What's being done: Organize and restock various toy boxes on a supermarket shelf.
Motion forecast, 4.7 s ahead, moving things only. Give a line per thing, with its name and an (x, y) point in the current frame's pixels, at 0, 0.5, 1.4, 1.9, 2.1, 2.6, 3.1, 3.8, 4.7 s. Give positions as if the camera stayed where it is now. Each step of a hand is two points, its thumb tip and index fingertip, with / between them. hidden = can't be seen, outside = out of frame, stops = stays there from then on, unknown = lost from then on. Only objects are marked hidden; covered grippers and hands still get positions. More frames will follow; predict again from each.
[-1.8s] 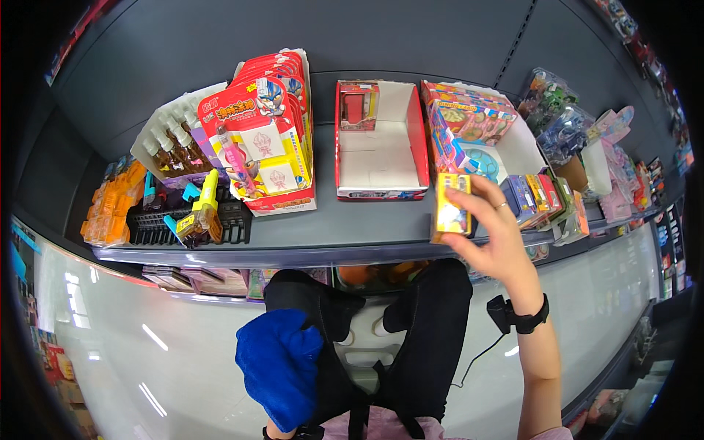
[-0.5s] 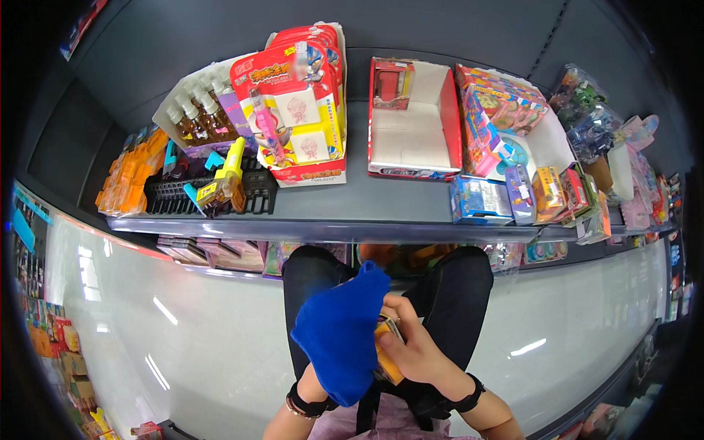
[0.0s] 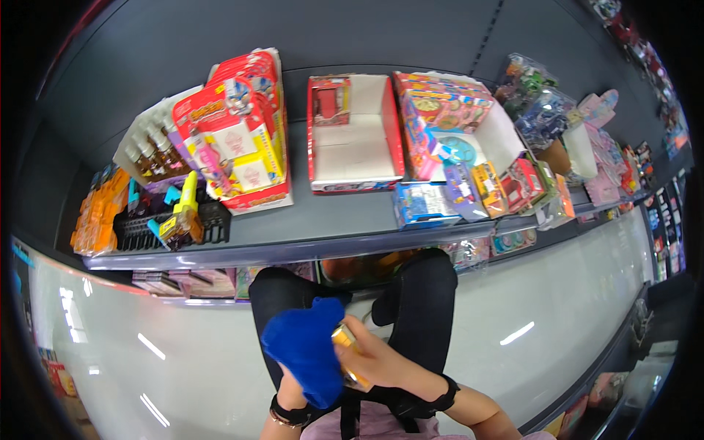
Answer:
blue cleaning cloth: (306, 348) (302, 357) (286, 322) (292, 372) (296, 365) (268, 364) hidden hidden hidden
yellow number 5 toy box: (349, 352) (356, 327) (315, 359) (317, 329) (344, 275) (376, 89) (374, 97) (374, 94) (366, 102)
left hand: (339, 348)/(329, 325) (314, 349)/(318, 323) (259, 361)/(268, 334) (294, 357)/(288, 330) (319, 351)/(298, 321) (305, 343)/(289, 324) unknown
right hand: (330, 349)/(327, 318) (341, 349)/(358, 303) (328, 375)/(327, 334) (335, 341)/(336, 303) (361, 297)/(366, 251) (389, 101)/(400, 70) (389, 89)/(389, 68) (372, 124)/(370, 120) (528, 178)/(532, 140)

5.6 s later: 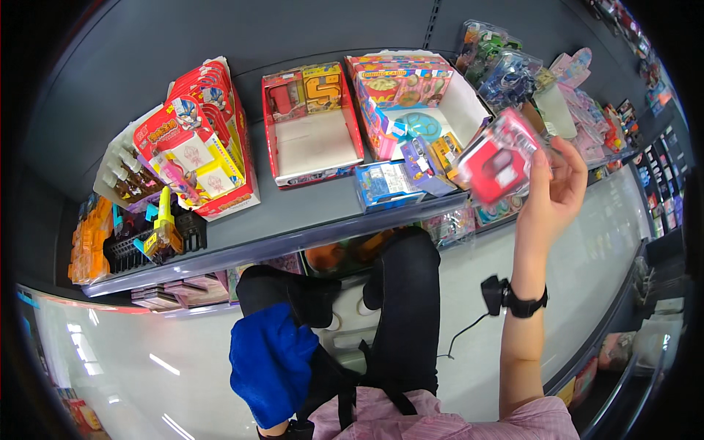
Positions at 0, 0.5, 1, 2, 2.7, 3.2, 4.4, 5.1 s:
blue cleaning cloth: hidden hidden (295, 359) (325, 349) (297, 353) (280, 339) (311, 343) hidden
red number 0 toy box: (498, 162) (328, 324) (343, 348) (339, 308) (326, 314) (329, 346) (348, 320) (337, 360)
right hand: (534, 151)/(553, 138) (337, 305)/(324, 269) (328, 343)/(316, 310) (362, 311)/(341, 273) (318, 336)/(342, 270) (325, 365)/(326, 298) (331, 331)/(351, 275) (353, 418)/(383, 320)

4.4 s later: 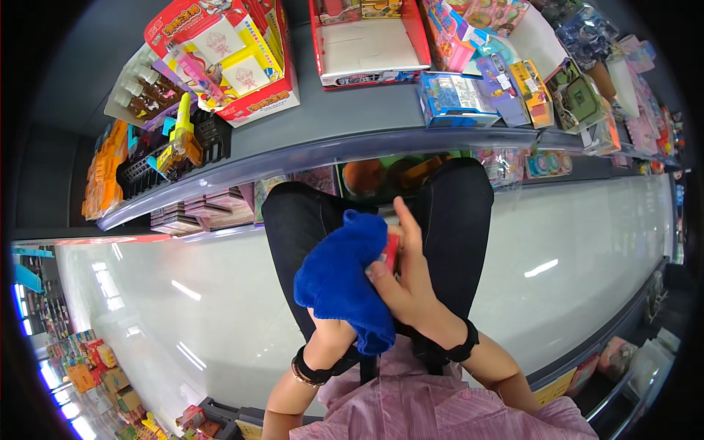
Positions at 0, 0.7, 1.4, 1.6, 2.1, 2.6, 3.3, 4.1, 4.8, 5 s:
blue cleaning cloth: (344, 278) hidden hidden hidden hidden (304, 305) (316, 291) (271, 299) (270, 283) (270, 284)
red number 0 toy box: (388, 253) (375, 303) (367, 301) (364, 298) (354, 284) (358, 263) (363, 243) (359, 56) (363, 11) (360, 10)
right hand: (370, 265)/(401, 199) (383, 378)/(447, 260) (359, 354)/(396, 267) (358, 349)/(395, 267) (354, 349)/(389, 259) (341, 327)/(399, 231) (377, 251)/(384, 188) (383, 70)/(390, 22) outside (367, 3)/outside

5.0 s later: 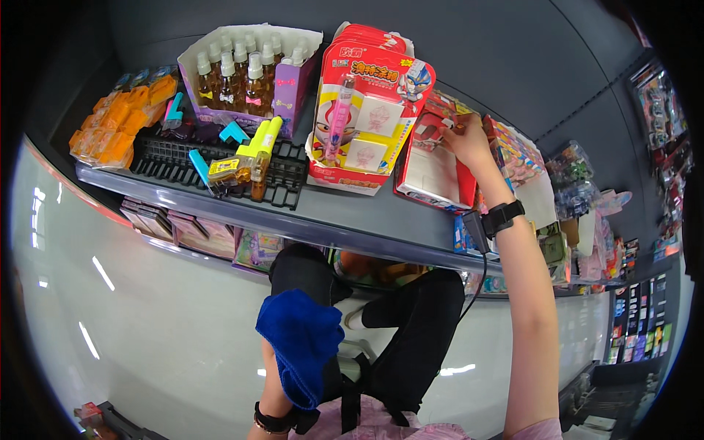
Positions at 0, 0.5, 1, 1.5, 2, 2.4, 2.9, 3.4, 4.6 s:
blue cleaning cloth: (299, 341) (275, 349) (281, 357) (315, 354) (343, 338) (396, 350) (374, 347) (354, 352) (344, 318)
purple number 2 toy box: (515, 244) (515, 244) (510, 235) (519, 275) (393, 355) (391, 321) (377, 345) (368, 368) (371, 358)
left hand: (321, 333)/(305, 304) (283, 332)/(281, 314) (288, 339)/(284, 323) (315, 342)/(313, 313) (358, 345)/(354, 323) (430, 344)/(403, 303) (386, 330)/(371, 289) (357, 331)/(354, 310) (341, 352)/(356, 342)
right hand: (442, 127)/(459, 117) (508, 187)/(520, 149) (503, 246)/(526, 220) (547, 293)/(550, 265) (398, 386)/(416, 328) (388, 349)/(413, 302) (368, 366)/(372, 338) (373, 398)/(375, 358) (381, 376)/(393, 366)

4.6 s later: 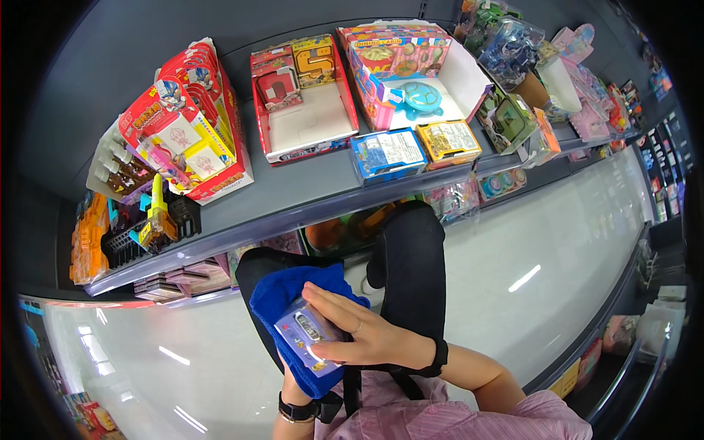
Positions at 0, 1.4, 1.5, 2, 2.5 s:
blue cleaning cloth: (292, 302) (266, 338) (263, 337) (265, 337) (259, 342)
purple number 2 toy box: (311, 337) (273, 103) (273, 101) (277, 95) (265, 103)
left hand: (296, 336)/(318, 320) (270, 323)/(256, 305) (273, 319)/(255, 302) (284, 319)/(253, 303) (263, 329)/(243, 312)
right hand: (323, 354)/(303, 346) (290, 91)/(292, 68) (289, 87)/(289, 66) (295, 85)/(297, 65) (353, 82)/(354, 40)

